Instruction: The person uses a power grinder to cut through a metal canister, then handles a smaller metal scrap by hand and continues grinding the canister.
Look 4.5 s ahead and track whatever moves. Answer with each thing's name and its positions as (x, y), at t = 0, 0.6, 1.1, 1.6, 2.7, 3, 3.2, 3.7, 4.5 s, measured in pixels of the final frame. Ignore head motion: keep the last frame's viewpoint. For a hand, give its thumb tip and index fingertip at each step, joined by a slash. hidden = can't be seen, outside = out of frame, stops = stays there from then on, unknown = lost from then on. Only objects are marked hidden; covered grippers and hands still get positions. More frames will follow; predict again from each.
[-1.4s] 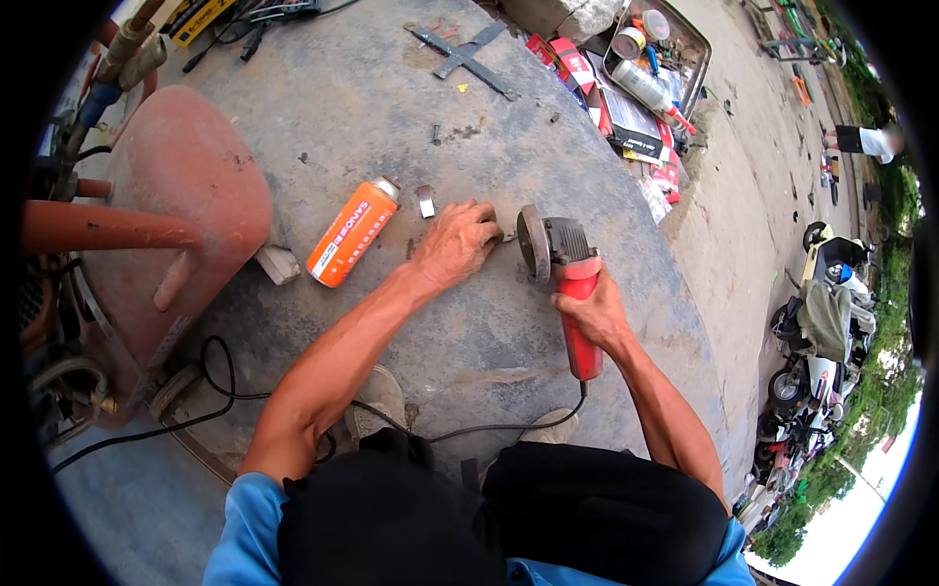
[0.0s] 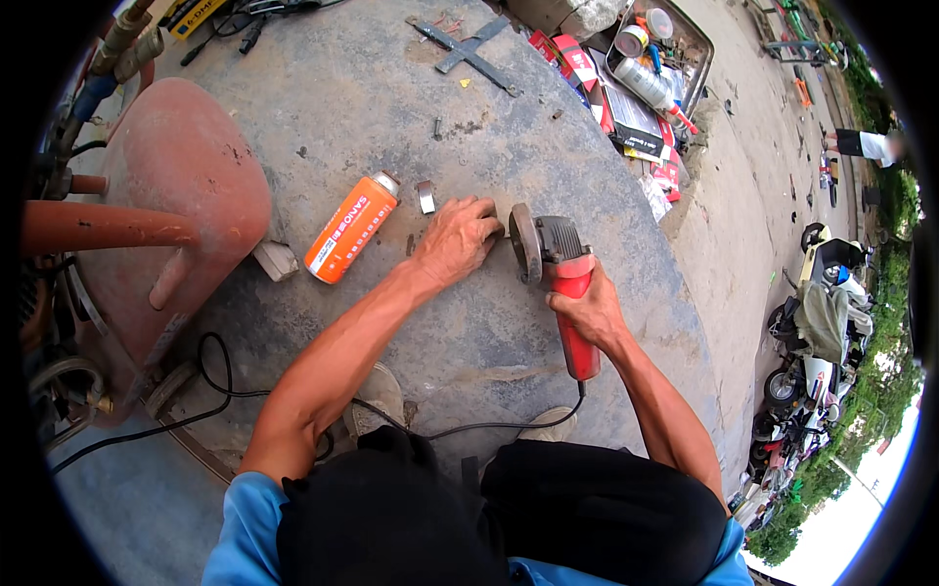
red angle grinder: (568, 289) (567, 288) (565, 288) (567, 288) (605, 288) (612, 278) (619, 279) (614, 282) (470, 116)
small metal scrap: (502, 237) (501, 235) (499, 235) (501, 236) hidden hidden (492, 272) stops
left hand: (491, 237)/(497, 232) (491, 240)/(495, 230) (491, 241)/(492, 233) (491, 242)/(494, 230) (462, 250)/(470, 232) (505, 299)/(508, 263) (563, 364)/(548, 302) (563, 375)/(572, 303) (453, 186)/(431, 116)
right hand: (552, 298)/(572, 267) (551, 297)/(572, 267) (551, 297)/(573, 266) (550, 296)/(575, 264) (605, 273)/(584, 272) (627, 256)/(598, 257) (636, 255)/(605, 254) (618, 262)/(590, 264) (551, 286)/(551, 274)

